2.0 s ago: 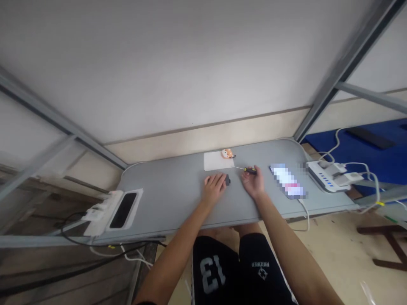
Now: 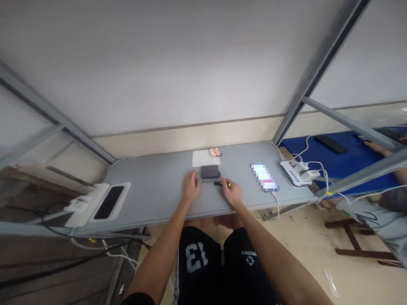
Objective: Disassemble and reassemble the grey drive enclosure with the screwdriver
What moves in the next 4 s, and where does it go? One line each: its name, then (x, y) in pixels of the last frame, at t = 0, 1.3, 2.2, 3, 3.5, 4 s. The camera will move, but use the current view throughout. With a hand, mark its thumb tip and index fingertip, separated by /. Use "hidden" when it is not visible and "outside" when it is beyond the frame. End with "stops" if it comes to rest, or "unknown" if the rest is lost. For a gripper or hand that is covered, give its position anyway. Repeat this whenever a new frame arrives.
left hand: (197, 180)/(199, 173) (204, 184)/(204, 184) (197, 181)/(199, 183) (196, 162)/(197, 163) (192, 172)/(196, 168) (201, 178)/(203, 174)

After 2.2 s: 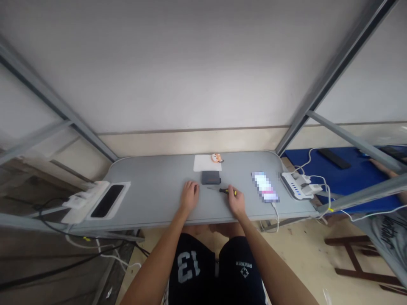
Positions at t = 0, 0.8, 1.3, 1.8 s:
left hand: (197, 186)/(199, 188) (198, 166)/(198, 168) (193, 177)/(197, 172) (201, 184)/(203, 180)

